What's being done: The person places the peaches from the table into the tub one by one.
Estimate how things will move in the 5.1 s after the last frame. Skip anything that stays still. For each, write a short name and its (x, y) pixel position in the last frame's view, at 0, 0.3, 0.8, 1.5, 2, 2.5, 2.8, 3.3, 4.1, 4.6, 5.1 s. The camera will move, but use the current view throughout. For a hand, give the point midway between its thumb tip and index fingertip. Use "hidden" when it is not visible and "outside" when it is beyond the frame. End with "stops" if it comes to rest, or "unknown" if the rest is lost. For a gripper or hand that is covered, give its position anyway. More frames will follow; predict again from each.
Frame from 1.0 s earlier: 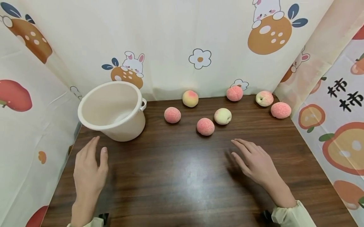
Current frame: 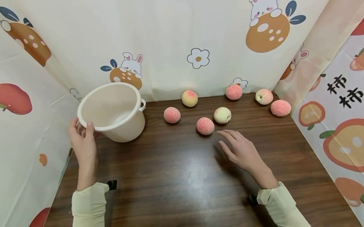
white plastic tub: (113, 112) (113, 113) (114, 115) (119, 128) (125, 135) (129, 139) stops
pink peach: (205, 126) (205, 126) (205, 126) (205, 126) (205, 126) (205, 126) (205, 126) (204, 125) (201, 124) (190, 120) (175, 114)
left hand: (81, 119) (81, 117) (79, 118) (81, 124) (87, 127) (94, 127) (94, 128) (96, 131) stops
right hand: (219, 139) (218, 135) (212, 129) (206, 127) (203, 125) (199, 126) (198, 126) (198, 126) (196, 124) (186, 122) (169, 117)

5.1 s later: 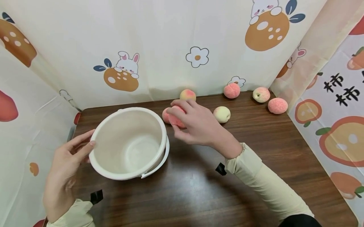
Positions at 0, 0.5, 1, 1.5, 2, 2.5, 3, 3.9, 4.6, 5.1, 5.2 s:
pink peach: (178, 117) (155, 120) (146, 129) (143, 138) (144, 141) (147, 144) (149, 148) (152, 151) stops
right hand: (172, 120) (149, 124) (140, 134) (137, 140) (138, 146) (145, 148) (149, 151) (145, 154) (131, 147) (126, 142) (124, 140)

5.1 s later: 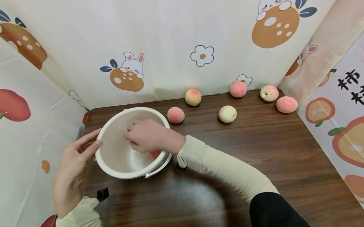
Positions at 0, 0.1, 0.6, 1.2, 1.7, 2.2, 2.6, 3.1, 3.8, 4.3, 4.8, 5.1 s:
right hand: (131, 141) (129, 140) (123, 127) (129, 114) (143, 106) (157, 101) (162, 101) (165, 107) (167, 110) (167, 113) (167, 115) (167, 116)

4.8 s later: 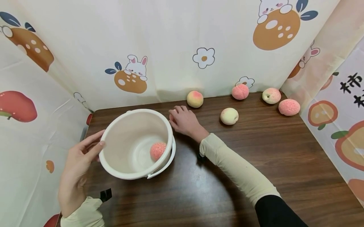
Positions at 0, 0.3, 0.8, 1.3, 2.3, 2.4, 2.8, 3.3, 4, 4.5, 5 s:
pink peach: hidden (178, 118) (177, 117) (177, 117) (179, 113) (179, 113) (179, 110) (180, 107) (176, 105) (172, 104) (166, 104)
right hand: (169, 117) (169, 117) (169, 116) (170, 116) (172, 113) (172, 112) (173, 110) (173, 108) (170, 106) (167, 105) (159, 105)

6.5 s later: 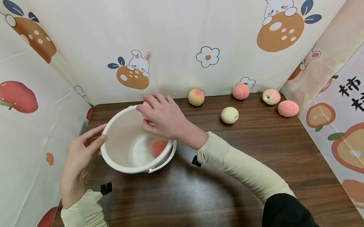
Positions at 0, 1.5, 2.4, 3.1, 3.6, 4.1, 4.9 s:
pink peach: (151, 112) hidden hidden hidden (146, 137) stops
right hand: (145, 115) (141, 137) (140, 142) (142, 143) (141, 145) (143, 144) (141, 137)

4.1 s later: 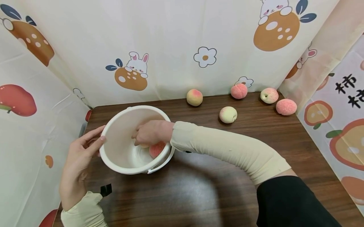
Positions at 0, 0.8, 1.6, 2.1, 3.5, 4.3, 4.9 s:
right hand: (142, 144) (139, 138) (142, 114) (154, 99) (205, 104) (217, 108) (221, 111)

